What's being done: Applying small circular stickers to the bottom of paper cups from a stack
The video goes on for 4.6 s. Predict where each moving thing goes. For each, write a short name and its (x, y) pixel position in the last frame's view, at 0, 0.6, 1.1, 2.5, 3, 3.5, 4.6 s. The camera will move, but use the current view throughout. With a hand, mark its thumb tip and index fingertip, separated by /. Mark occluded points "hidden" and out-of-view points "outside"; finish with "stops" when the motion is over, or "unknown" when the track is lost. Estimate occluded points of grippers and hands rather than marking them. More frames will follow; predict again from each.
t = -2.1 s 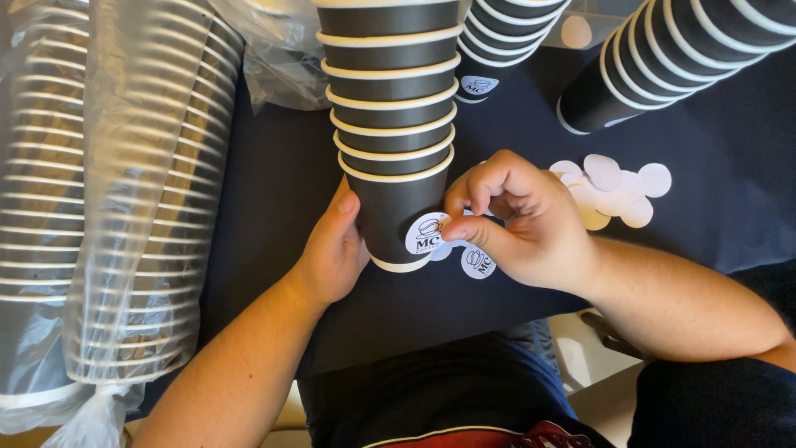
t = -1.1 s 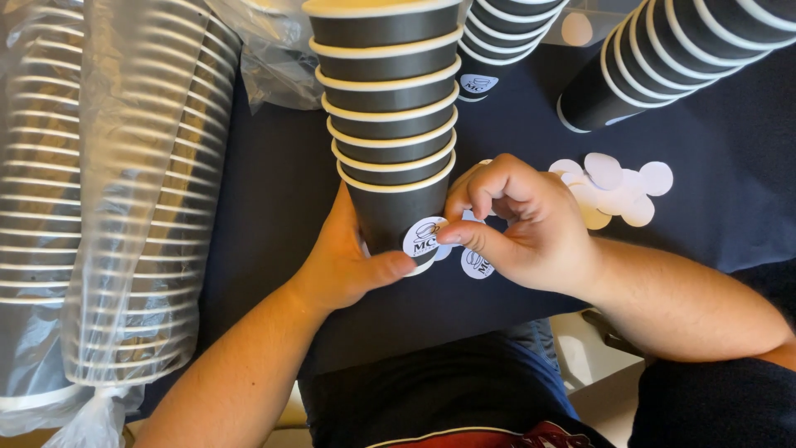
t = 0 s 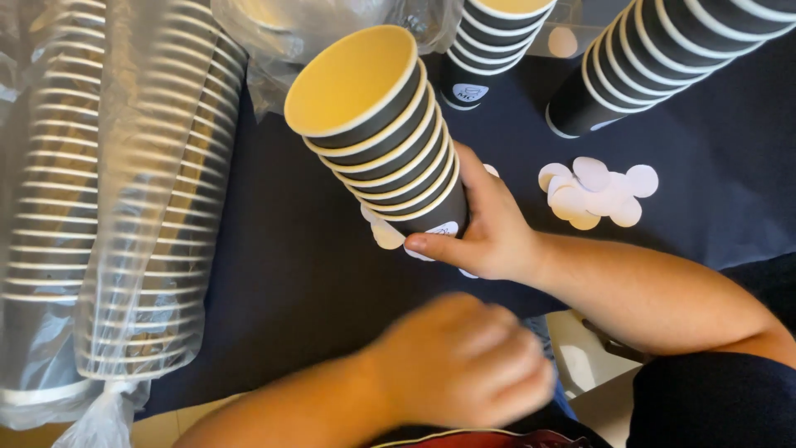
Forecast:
stack of black paper cups: (376, 127) (392, 124) (394, 123) (267, 170) (301, 140) (321, 131) (393, 115)
black paper cup: (433, 214) (438, 214) (440, 217) (491, 152) (501, 82) outside outside
black paper cup: (419, 204) (427, 204) (428, 207) (374, 174) (390, 166) (394, 176) (392, 184)
round white logo sticker: hidden hidden hidden hidden (486, 208) (486, 208) (454, 181)
left hand: (544, 367)/(519, 375) (681, 427)/(673, 430) (623, 429)/(603, 427) (359, 204)/(287, 142) (380, 180)/(342, 150) (392, 181)/(343, 128) (414, 221)/(392, 217)
right hand: (414, 245)/(431, 141) (420, 238)/(437, 143) (421, 240)/(437, 146) (462, 195)/(513, 93) unknown

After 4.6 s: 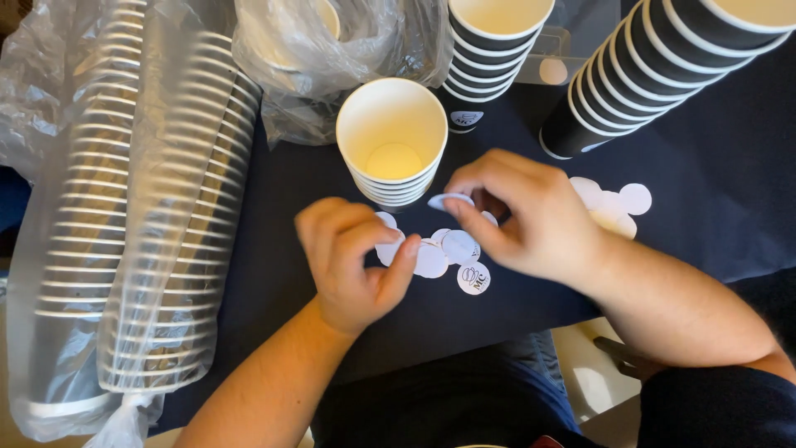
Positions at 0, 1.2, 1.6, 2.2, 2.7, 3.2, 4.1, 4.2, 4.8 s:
round white logo sticker: (450, 199) (419, 228) (429, 262) (424, 261) (429, 256) (443, 244) (435, 242) stops
left hand: (412, 236)/(391, 233) (417, 220)/(412, 227) (415, 246)/(418, 251) (409, 251)/(420, 251) (418, 253)/(422, 257) (423, 249)/(433, 242) stops
right hand: (446, 204)/(449, 198) (427, 238)/(421, 226) (430, 265)/(429, 266) (428, 267)/(425, 271) (442, 261)/(445, 263) (448, 235)/(444, 223) (438, 238)/(432, 224) (439, 239)/(433, 225) (435, 234)/(427, 220)

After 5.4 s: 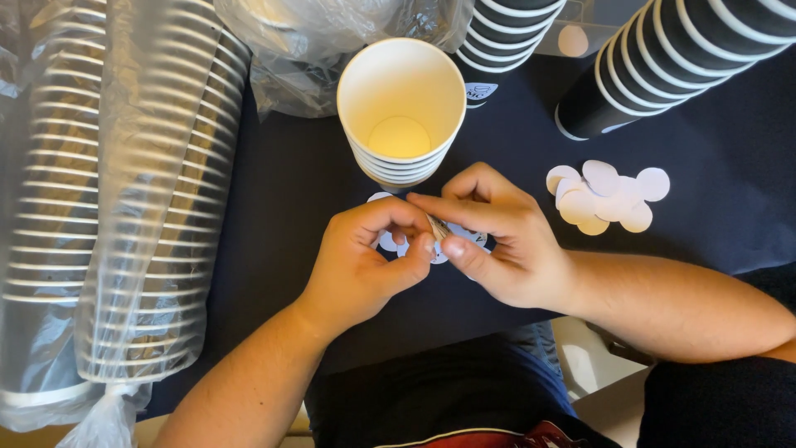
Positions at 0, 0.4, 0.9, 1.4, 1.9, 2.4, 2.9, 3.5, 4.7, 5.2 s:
stack of black paper cups: (400, 113) (400, 113) (400, 113) (400, 113) (400, 113) (353, 98) (408, 115) (414, 112) (405, 127) (357, 185)
black paper cup: (398, 185) (398, 185) (398, 185) (398, 185) (398, 185) (398, 181) (406, 204) (409, 201) (420, 227) (442, 225)
round white logo sticker: (438, 228) (438, 229) (503, 220) (493, 219) (474, 194) (434, 193) (429, 237) (422, 230) (429, 247) (445, 254)
round white sticker backing: hidden (430, 232) (389, 226) (358, 221) (365, 229) (371, 237) hidden hidden hidden hidden
left hand: (433, 243)/(426, 245) (426, 241)/(425, 239) (397, 243)/(398, 245) (361, 214)/(353, 218) (397, 204)/(344, 114) (386, 198)/(363, 130) (365, 200)/(382, 135) (387, 205)/(378, 138) (412, 241)/(383, 158) (415, 244)/(387, 151)
right hand: (451, 244)/(421, 195) (445, 226)/(434, 202) (541, 207)/(482, 204) (513, 191)/(489, 198) (467, 189)/(460, 171) (463, 198)/(453, 191) (457, 228)/(438, 215) (445, 230)/(472, 202) (445, 243)/(426, 165) (428, 266)/(415, 169)

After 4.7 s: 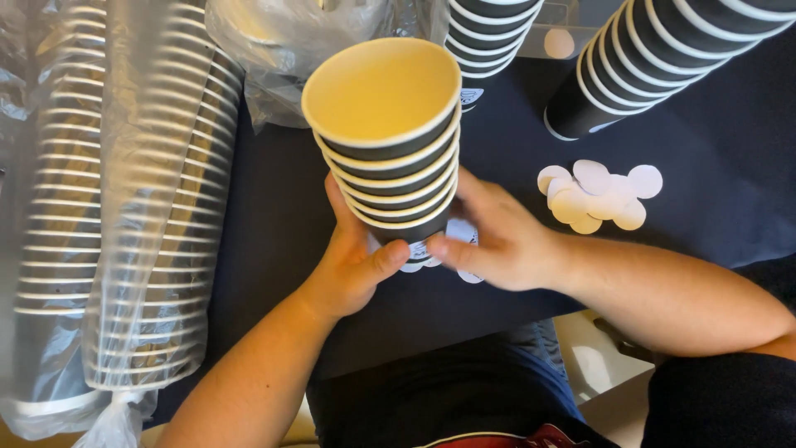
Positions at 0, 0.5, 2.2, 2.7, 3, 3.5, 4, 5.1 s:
stack of black paper cups: (388, 134) (342, 191) (333, 175) (378, 145) (404, 134) (415, 127) stops
black paper cup: (409, 230) (433, 228) outside hidden hidden hidden hidden hidden
round white logo sticker: (418, 250) (435, 256) hidden hidden hidden hidden hidden hidden
round white logo sticker: hidden hidden (456, 230) (456, 230) (456, 230) (463, 221) stops
left hand: (400, 244)/(371, 164) (403, 247)/(373, 158) (402, 207)/(367, 171) (418, 204)/(333, 133) (420, 202)/(354, 138) (412, 237)/(382, 215) (413, 212)/(405, 211) (386, 282)/(389, 252)
right hand: (433, 245)/(414, 170) (420, 268)/(404, 174) unknown

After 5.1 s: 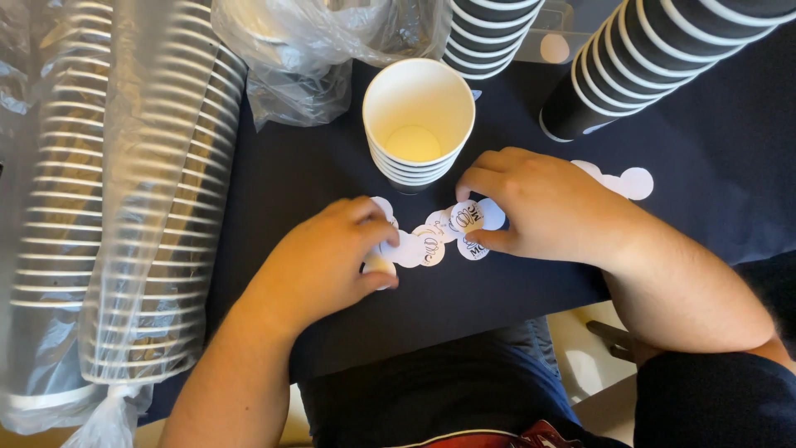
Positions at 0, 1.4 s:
round white sticker backing: (379, 265) (339, 234)
round white logo sticker: (466, 218) (428, 302)
left hand: (385, 278)/(388, 249) (317, 242)/(332, 223)
right hand: (474, 240)/(465, 191) (441, 312)/(442, 302)

